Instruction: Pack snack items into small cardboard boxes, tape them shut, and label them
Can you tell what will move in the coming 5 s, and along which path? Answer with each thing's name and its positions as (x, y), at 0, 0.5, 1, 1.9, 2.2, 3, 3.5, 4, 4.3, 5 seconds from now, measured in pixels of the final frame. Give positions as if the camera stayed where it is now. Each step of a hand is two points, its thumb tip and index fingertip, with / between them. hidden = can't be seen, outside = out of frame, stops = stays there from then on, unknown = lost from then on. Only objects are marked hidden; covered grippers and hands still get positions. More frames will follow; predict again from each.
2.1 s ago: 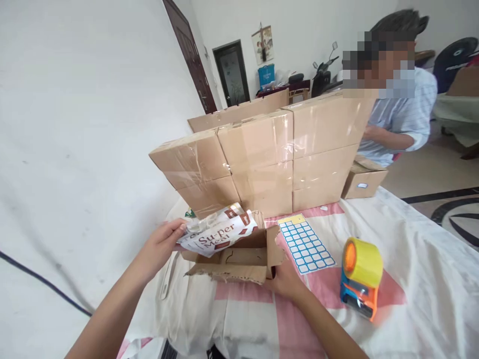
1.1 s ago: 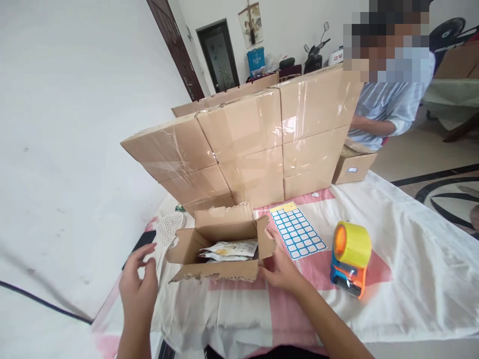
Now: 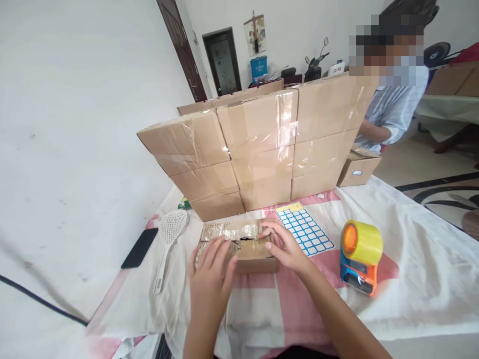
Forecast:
orange and blue tape dispenser with yellow roll: (361, 256) (361, 256) (359, 256) (356, 256) (356, 256) (356, 256) (356, 255) (355, 258) (354, 264) (352, 263)
left hand: (230, 256)/(229, 238) (249, 259)/(244, 239) (250, 257)/(244, 240) (261, 251)/(257, 235) (260, 249)/(259, 237) (261, 251)/(262, 244) (260, 251)/(261, 241) (266, 272)/(275, 266) (331, 295)/(331, 281) (345, 288)/(347, 283)

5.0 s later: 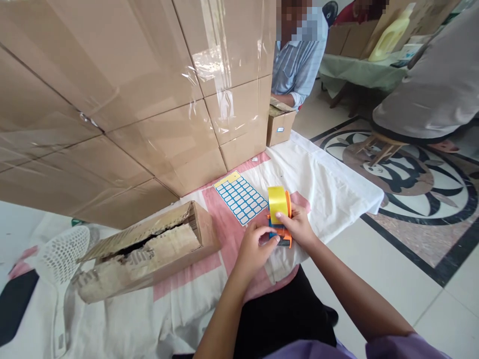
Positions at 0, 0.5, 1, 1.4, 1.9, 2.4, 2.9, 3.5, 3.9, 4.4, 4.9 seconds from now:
orange and blue tape dispenser with yellow roll: (280, 214) (280, 214) (278, 213) (282, 216) (288, 215) (287, 215) (288, 216) (288, 217) (268, 229) (244, 246) (245, 265)
left hand: (277, 237)/(279, 232) (275, 232)/(278, 230) (274, 230)/(274, 232) (284, 241)/(281, 241) (295, 243)/(295, 243) (295, 245)/(297, 246) (292, 246)/(294, 245) (298, 265)/(302, 264) (287, 282)/(290, 278) (261, 304)/(260, 295) (262, 320)/(259, 309)
right hand: (275, 212)/(275, 214) (274, 213)/(272, 208) (273, 213)/(272, 210) (295, 200)/(288, 216) (305, 194)/(294, 206) (293, 203)/(288, 200) (301, 204)/(293, 206) (311, 199)/(293, 199) (277, 215)/(268, 212) (231, 240)/(233, 228) (229, 249)/(232, 241)

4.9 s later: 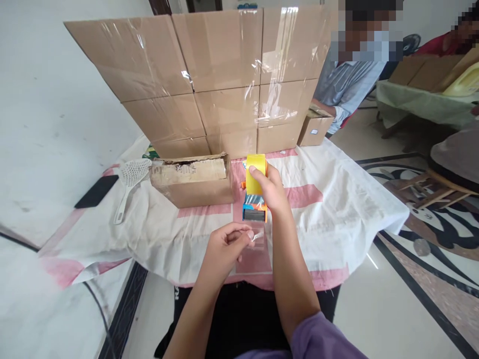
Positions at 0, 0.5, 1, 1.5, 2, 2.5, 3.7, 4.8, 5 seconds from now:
orange and blue tape dispenser with yellow roll: (255, 187) (260, 205) (261, 204) (259, 207) (264, 207) (263, 210) stops
left hand: (254, 231)/(253, 231) (253, 242)/(251, 243) (252, 240)/(251, 242) (254, 243)/(252, 244) (257, 237)/(254, 246) (258, 244)/(252, 252) (262, 250)/(254, 257) (247, 245)/(246, 259) (247, 245)/(246, 260)
right hand: (250, 165)/(251, 171) (256, 180)/(255, 184) (257, 180)/(258, 182) (259, 177)/(258, 182) (266, 174)/(264, 181) (269, 174)/(261, 180) (269, 173)/(259, 182) stops

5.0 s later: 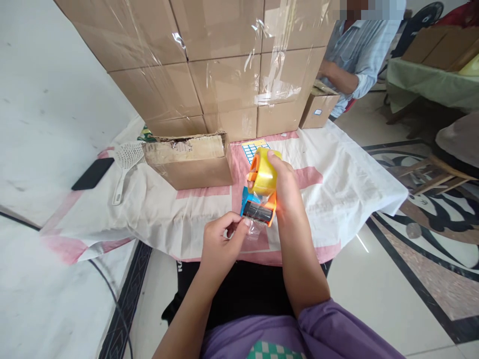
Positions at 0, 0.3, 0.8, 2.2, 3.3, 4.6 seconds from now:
small cardboard box with worn flaps: (190, 161) (190, 161) (190, 161) (190, 161) (196, 164) (201, 165)
orange and blue tape dispenser with yellow roll: (261, 185) (261, 186) (259, 188) (300, 159) (302, 154) (302, 154)
strip of clear tape: (254, 230) (255, 230) (255, 235) (206, 207) (178, 128) (195, 150)
left hand: (246, 220)/(244, 234) (247, 221)/(246, 234) (258, 227)/(246, 236) (197, 205)/(200, 198) (155, 153)/(153, 135) (179, 158)/(186, 155)
right hand: (267, 149)/(258, 160) (267, 149)/(259, 160) (262, 149)/(254, 160) (297, 132)/(304, 131) (169, 123)/(176, 128) (185, 146)/(192, 148)

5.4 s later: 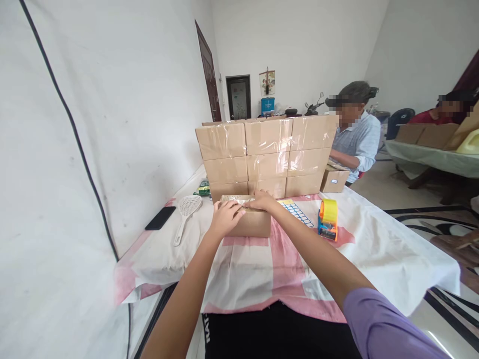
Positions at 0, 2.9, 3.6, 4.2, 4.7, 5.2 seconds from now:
small cardboard box with worn flaps: (246, 217) (238, 218) (238, 218) (239, 209) stops
sheet of blue-bordered labels: (297, 214) (297, 214) (289, 216) (292, 198) (304, 201) (304, 202)
left hand: (243, 211)/(244, 208) (223, 226)/(210, 215) (221, 227)/(212, 218) (295, 199)/(289, 184) (302, 203)/(296, 183) (298, 201)/(299, 188)

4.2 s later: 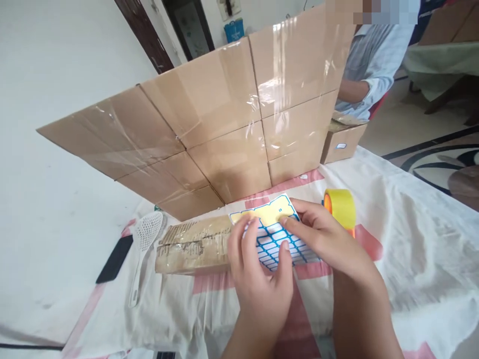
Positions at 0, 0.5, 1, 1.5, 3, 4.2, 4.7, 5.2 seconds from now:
sheet of blue-bordered labels: (273, 234) (296, 237) (298, 232) (299, 242) (301, 225) (304, 220) (310, 216) (306, 231)
left hand: (278, 241)/(260, 218) (292, 237)/(276, 206) (285, 231)/(284, 206) (278, 220)/(282, 216) (272, 223)/(271, 238) (297, 223)/(291, 199) (296, 223)/(305, 202) (280, 214)/(285, 205)
right hand: (275, 220)/(266, 216) (294, 238)/(289, 237) (293, 228)/(295, 236) (293, 217)/(289, 224) (308, 207)/(305, 218) (308, 210)/(306, 215) (306, 217)/(307, 228) (304, 217)/(302, 223)

